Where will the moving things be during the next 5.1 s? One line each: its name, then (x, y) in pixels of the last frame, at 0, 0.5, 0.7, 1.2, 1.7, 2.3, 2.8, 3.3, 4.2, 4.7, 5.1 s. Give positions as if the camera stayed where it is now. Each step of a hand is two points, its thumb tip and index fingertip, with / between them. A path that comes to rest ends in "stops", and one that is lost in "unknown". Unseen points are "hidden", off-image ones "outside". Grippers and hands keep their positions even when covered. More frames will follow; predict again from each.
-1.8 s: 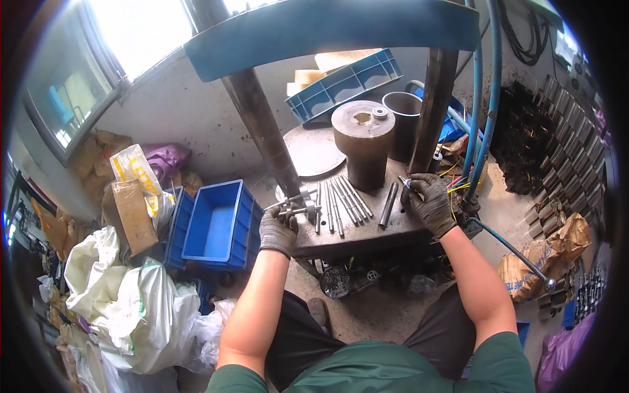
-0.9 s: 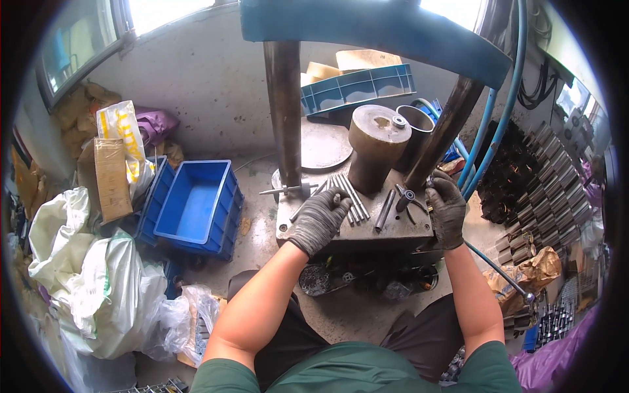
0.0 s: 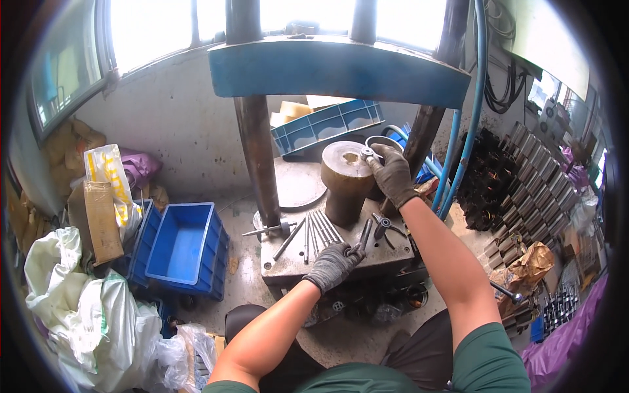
steel shaft with gear: (352, 250) (304, 225) (309, 176) (347, 122) (351, 119) (351, 119) (357, 118) stops
small metal gear: (368, 152) (385, 140) stops
blue press lever with ball knob: (496, 286) (496, 286) (496, 286) (496, 286) (496, 286) (496, 286) (466, 280) (464, 283) (469, 271) (478, 254) (459, 287)
left hand: (361, 253)/(349, 258) (327, 238)/(322, 225) (338, 196)/(328, 176) (361, 140)/(350, 124) (362, 140)/(353, 121) (361, 144)/(356, 124) (358, 148)/(363, 133) (362, 141)/(369, 138) (367, 141)/(361, 132) (373, 139)/(365, 131) (373, 140)/(363, 131)
right hand: (372, 160)/(373, 151) (394, 292)/(398, 285) (390, 288)/(394, 281) (380, 296)/(372, 290) (390, 325)/(393, 317) (446, 323)/(445, 310) (476, 325)/(476, 320) (478, 326)/(479, 319) (499, 283)/(499, 272) (515, 233)/(516, 220) (474, 334)/(474, 326)

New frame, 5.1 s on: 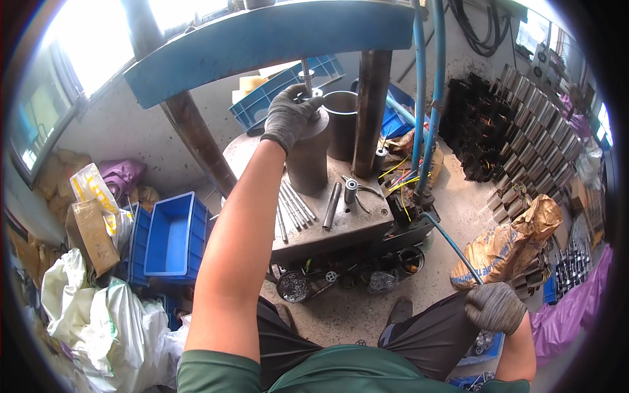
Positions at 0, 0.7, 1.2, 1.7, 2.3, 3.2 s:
steel shaft with gear: (308, 80) (307, 83) (305, 80) (295, 79) (322, 205) (540, 364)
blue press lever with ball knob: (456, 250) (459, 243) (462, 236) (465, 190) (456, 232) (456, 232)
left hand: (323, 98)/(314, 90) (320, 99)/(313, 93) (320, 99)/(313, 92) (311, 106)/(307, 90) (357, 238)/(346, 199) (377, 304)/(383, 274)
right hand: (469, 310)/(470, 300) (481, 288)/(478, 276) (494, 254)/(495, 241) (501, 129)/(503, 125) (468, 275)/(479, 255) (535, 365)/(536, 367)

